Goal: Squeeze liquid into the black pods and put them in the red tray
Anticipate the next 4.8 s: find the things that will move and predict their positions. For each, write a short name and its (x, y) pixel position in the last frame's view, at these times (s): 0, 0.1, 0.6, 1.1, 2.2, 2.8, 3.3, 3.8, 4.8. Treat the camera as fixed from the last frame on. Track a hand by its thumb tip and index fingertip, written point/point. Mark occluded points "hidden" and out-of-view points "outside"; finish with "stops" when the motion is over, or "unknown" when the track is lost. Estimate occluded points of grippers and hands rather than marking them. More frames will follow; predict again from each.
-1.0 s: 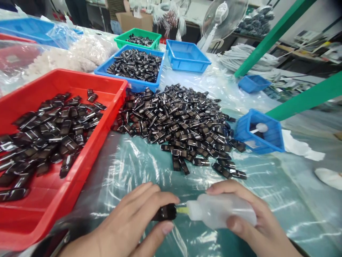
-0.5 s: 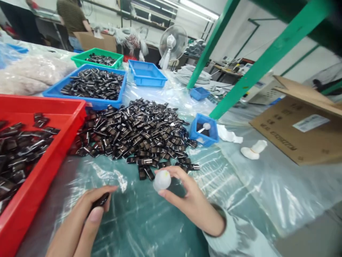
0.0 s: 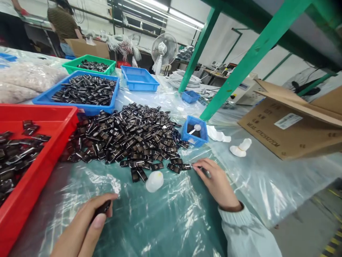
translucent squeeze bottle with yellow nozzle: (154, 181) (154, 181) (154, 181) (154, 181) (154, 181) (153, 181) (164, 173) (166, 181) (172, 198)
glossy black pod: (103, 209) (105, 210) (112, 225) (115, 239) hidden hidden hidden hidden hidden
glossy black pod: hidden hidden hidden hidden hidden (128, 179) (117, 191) (116, 207) (119, 204)
glossy black pod: hidden (200, 170) (191, 167) stops
right hand: (193, 167)/(191, 159) (190, 168)/(188, 162) (200, 163)/(201, 163) (133, 231)/(134, 232) (161, 189)/(168, 162) (151, 184)/(150, 170) (163, 176)/(160, 159) (161, 187)/(159, 169) (167, 205)/(165, 188)

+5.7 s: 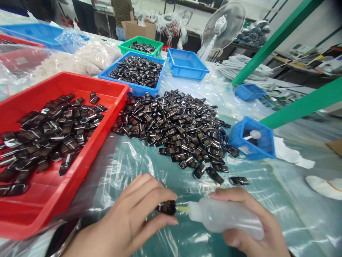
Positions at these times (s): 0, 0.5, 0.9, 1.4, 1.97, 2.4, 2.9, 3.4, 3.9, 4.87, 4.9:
translucent squeeze bottle with yellow nozzle: (224, 217) (223, 217) (227, 210) (230, 211) (230, 213) (226, 176) (187, 174) stops
glossy black pod: (166, 207) (164, 207) (170, 193) (169, 195) (170, 198) (166, 192) (163, 191) (159, 191) (151, 178) (164, 199) (164, 199)
left hand: (175, 217)/(177, 202) (176, 220)/(179, 201) (162, 201)/(178, 186) (160, 196)/(172, 185) (159, 197)/(172, 186) (157, 194)/(170, 183) (155, 197)/(169, 183) (151, 195)/(164, 185) (146, 183)/(158, 171) (153, 201)/(167, 187) (153, 201)/(168, 188)
right hand: (220, 227)/(212, 200) (218, 229)/(211, 201) (222, 220)/(217, 195) (223, 224)/(218, 196) (223, 225)/(215, 196) (225, 184)/(219, 166) (204, 181)/(207, 163) (236, 165)/(236, 158) (228, 177)/(223, 176) (188, 208)/(183, 206) (188, 209)/(182, 208)

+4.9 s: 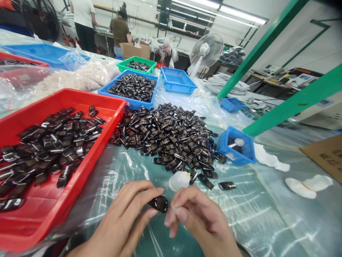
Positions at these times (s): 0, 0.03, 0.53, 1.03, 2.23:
translucent squeeze bottle with yellow nozzle: (180, 181) (180, 181) (180, 181) (180, 181) (188, 196)
glossy black pod: (159, 203) (159, 204) (164, 214) hidden hidden
left hand: (148, 206)/(161, 192) (149, 206)/(162, 193) (146, 215)/(164, 202) unknown
right hand: (179, 208)/(175, 208) (179, 209)/(174, 209) (170, 210)/(170, 207) (184, 190)/(196, 168) (196, 192)/(181, 179)

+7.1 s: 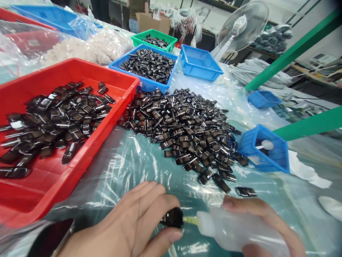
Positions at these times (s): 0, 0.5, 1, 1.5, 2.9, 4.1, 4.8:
translucent squeeze bottle with yellow nozzle: hidden (240, 213) (190, 179) (190, 179) (190, 179) (189, 182) (188, 184)
glossy black pod: (172, 218) (164, 198) (160, 184) (167, 197) hidden hidden hidden
left hand: (174, 231)/(179, 210) (168, 207)/(175, 194) (160, 191)/(172, 175) (166, 205)/(180, 191) (143, 150)/(142, 119) (155, 152)/(155, 141) (163, 160)/(167, 157)

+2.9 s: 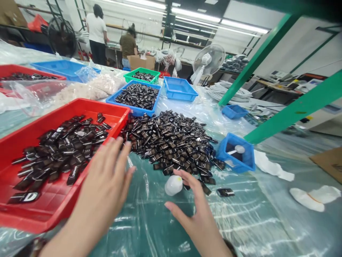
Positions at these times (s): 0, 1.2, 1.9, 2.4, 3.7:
translucent squeeze bottle with yellow nozzle: (174, 186) (173, 187) (173, 190) (192, 188) (202, 208)
glossy black pod: hidden hidden (150, 169) (150, 181) (154, 196)
left hand: (132, 163)/(131, 141) (146, 167)/(146, 157) (151, 171)/(154, 168) (152, 180)/(155, 191) (151, 199)/(163, 187)
right hand: (173, 196)/(180, 174) (172, 194)/(173, 180) (173, 196)/(173, 181) (192, 187)/(185, 172) (203, 207)/(195, 195)

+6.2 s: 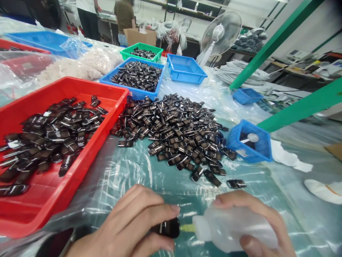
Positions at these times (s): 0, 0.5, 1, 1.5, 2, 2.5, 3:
translucent squeeze bottle with yellow nozzle: (234, 229) (236, 232) (238, 234) (239, 237) (240, 237) (238, 237) (235, 234)
glossy black pod: (166, 227) (160, 220) (165, 229) (170, 237) (171, 240) (171, 241) (169, 237)
left hand: (169, 243)/(179, 215) (167, 233)/(170, 205) (171, 243)/(177, 210) (171, 253)/(179, 219) outside/(180, 222) (179, 256)/(185, 216) (174, 254)/(180, 216)

